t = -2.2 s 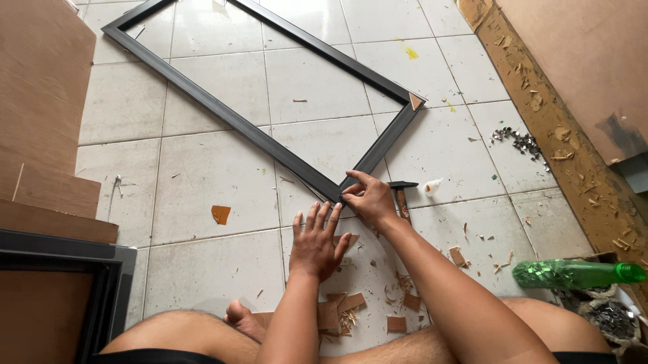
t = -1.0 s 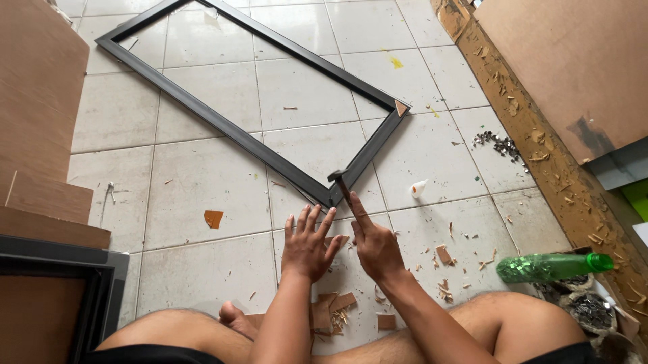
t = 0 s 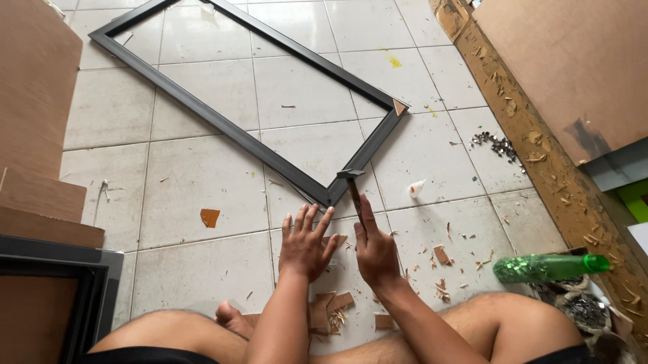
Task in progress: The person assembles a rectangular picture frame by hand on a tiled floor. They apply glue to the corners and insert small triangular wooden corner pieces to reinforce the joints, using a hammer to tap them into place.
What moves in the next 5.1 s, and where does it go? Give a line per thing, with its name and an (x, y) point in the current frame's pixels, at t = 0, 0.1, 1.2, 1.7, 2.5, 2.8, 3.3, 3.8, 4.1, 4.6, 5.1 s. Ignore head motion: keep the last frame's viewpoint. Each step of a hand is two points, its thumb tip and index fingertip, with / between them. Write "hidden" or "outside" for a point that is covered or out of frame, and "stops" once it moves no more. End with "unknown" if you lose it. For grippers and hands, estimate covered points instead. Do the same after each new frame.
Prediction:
hammer with wooden handle: (358, 204) (346, 217) (383, 216) (384, 210) stops
small white glue bottle: (416, 188) (416, 188) (416, 188) (416, 188) (416, 188) (416, 188) (417, 189) (350, 197) (348, 201) (345, 199) (348, 204)
triangular wooden corner piece: (341, 241) (341, 241) (341, 241) (342, 234) (326, 192) (328, 196) (342, 228) stops
left hand: (338, 235)/(332, 209) (337, 235)/(332, 209) (324, 229)/(320, 204) (330, 233)/(324, 203) (338, 235)/(325, 203) (338, 235)/(324, 203) (343, 238)/(331, 206) stops
right hand: (358, 226)/(362, 196) (348, 239)/(345, 208) (378, 228)/(383, 230) (341, 243)/(342, 232) (326, 203)/(323, 187) (327, 206)/(325, 182) (406, 198)/(433, 194) (340, 203)/(348, 206) (342, 203)/(345, 206) (339, 201)/(345, 204) (343, 207)/(351, 213)

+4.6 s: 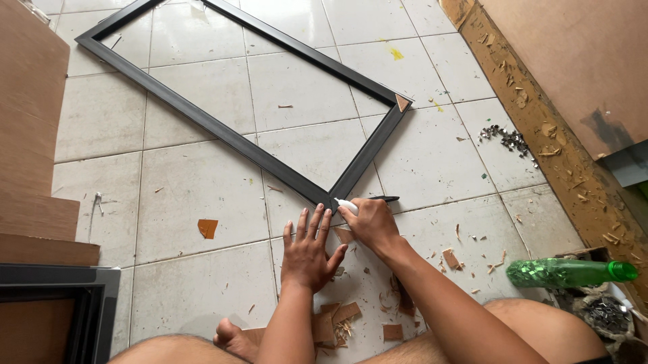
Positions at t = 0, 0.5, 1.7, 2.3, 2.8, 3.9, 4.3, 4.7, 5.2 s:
small white glue bottle: (347, 206) (350, 212) (336, 214) (337, 212) (409, 197) (416, 194) stops
triangular wooden corner piece: (344, 237) (344, 237) (344, 237) (344, 237) (344, 237) (344, 235) (349, 205) (324, 201) (327, 204)
left hand: (346, 245)/(331, 212) (346, 245)/(331, 212) (343, 245)/(324, 216) (345, 245)/(323, 216) (346, 247)/(331, 219) (333, 244)/(329, 212) stops
right hand: (341, 208)/(348, 210) (345, 215)/(353, 219) (329, 218)/(340, 225) (329, 218)/(341, 224) (397, 199)/(408, 193) (339, 242)/(345, 228) (345, 209)/(359, 196) (330, 196)/(326, 192) (334, 198)/(330, 194)

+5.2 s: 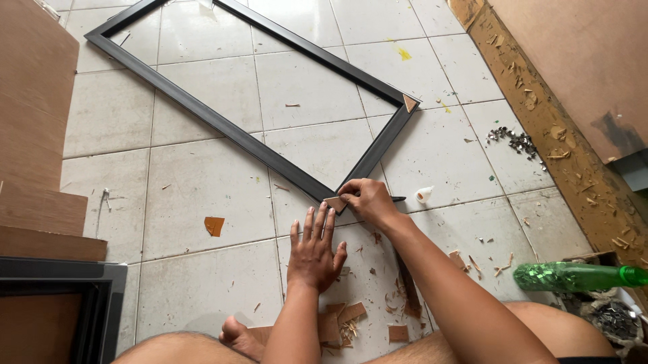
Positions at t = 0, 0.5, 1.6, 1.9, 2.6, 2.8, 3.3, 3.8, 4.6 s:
left hand: (343, 244)/(333, 211) (344, 246)/(337, 213) (346, 248)/(336, 213) (345, 248)/(337, 212) (346, 250)/(335, 214) (347, 249)/(335, 213) (331, 241)/(329, 208) (325, 231)/(322, 212) (338, 235)/(337, 207)
right hand: (342, 198)/(338, 194) (341, 197)/(338, 193) (350, 223)/(344, 204) (348, 226)/(341, 206) (351, 219)/(330, 200) (349, 218)/(330, 201) (343, 251)/(343, 247) (337, 260)/(339, 252) (352, 258)/(355, 246)

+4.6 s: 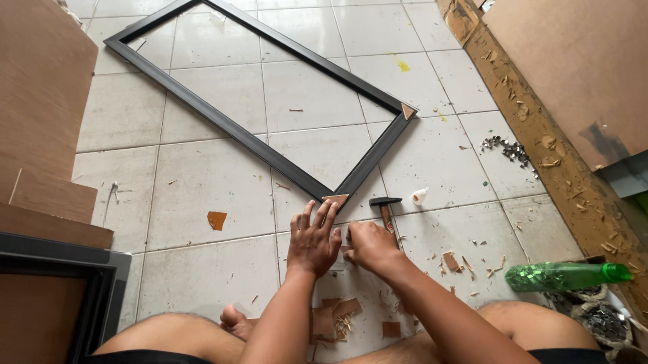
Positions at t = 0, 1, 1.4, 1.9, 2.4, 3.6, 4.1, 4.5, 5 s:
black rectangular picture frame: (261, 91) (261, 91) (261, 91) (261, 91) (261, 91) (275, 81) (294, 80) (320, 52) outside
triangular wooden corner piece: (337, 200) (337, 200) (337, 200) (337, 200) (337, 200) hidden (355, 187) (458, 149) outside
left hand: (336, 231)/(336, 205) (340, 231)/(336, 204) (342, 230)/(336, 204) (345, 232)/(340, 204) (344, 231)/(339, 204) (360, 198)/(344, 174) (256, 115)/(242, 145) (278, 82)/(280, 83) (398, 76)/(382, 58)
right hand: (349, 255)/(353, 244) (331, 193)/(326, 192) (326, 196)/(324, 194) (343, 191)/(337, 192) (355, 171)/(349, 171) (367, 169)/(372, 174) (398, 125)/(387, 142) (509, 72)/(489, 96) (233, 92)/(234, 3)

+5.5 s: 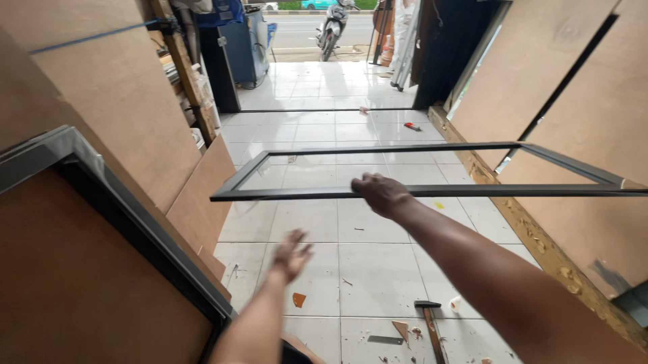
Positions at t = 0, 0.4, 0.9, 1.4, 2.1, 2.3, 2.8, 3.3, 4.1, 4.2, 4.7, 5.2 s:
black rectangular picture frame: (415, 172) (369, 196) (349, 209) (355, 210) (367, 214) (366, 216) (369, 219) stops
triangular wooden corner piece: (573, 195) (537, 165) (445, 168) (418, 171) (422, 172) (425, 173) (430, 180) (434, 186) hidden hidden hidden (429, 184)
left hand: (294, 231)/(298, 229) (248, 215)/(260, 220) (291, 243)/(306, 246) (320, 243)/(338, 248) (348, 281)/(351, 280) (347, 281)/(340, 285) (355, 300)/(339, 296) (369, 338)/(377, 315) (387, 333)/(384, 310) stops
right hand: (372, 193)/(355, 189) (402, 209)/(383, 207) (396, 232)/(386, 217) (397, 242)/(410, 225) (349, 349)/(344, 326) (402, 313)/(393, 320) (387, 310)/(390, 311) (386, 355)/(387, 355) (383, 297)/(380, 294) (384, 298)/(379, 295) (382, 299)/(380, 276) (422, 342)/(433, 336)

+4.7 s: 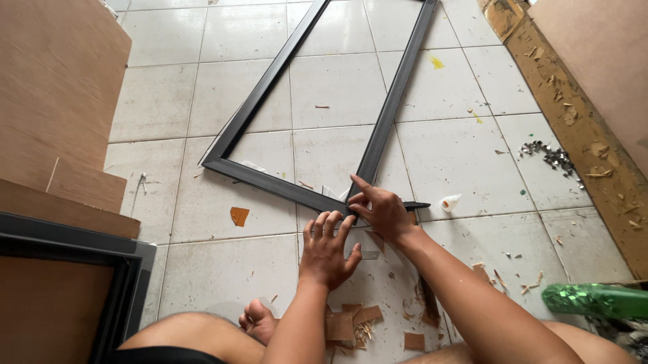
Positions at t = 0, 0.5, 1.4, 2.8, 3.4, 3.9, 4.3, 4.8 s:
hammer with wooden handle: (419, 243) (417, 237) (368, 234) (367, 237) (413, 233) stops
left hand: (357, 248)/(352, 218) (356, 249)/(354, 222) (357, 246)/(352, 226) (359, 245)/(354, 227) (350, 243)/(345, 234) stops
right hand: (351, 204)/(348, 175) (402, 253)/(416, 241) (378, 259)/(370, 228) (370, 259)/(363, 228) (407, 244)/(415, 231) (391, 276)/(386, 275) (397, 278)/(387, 268) (390, 275)/(392, 274)

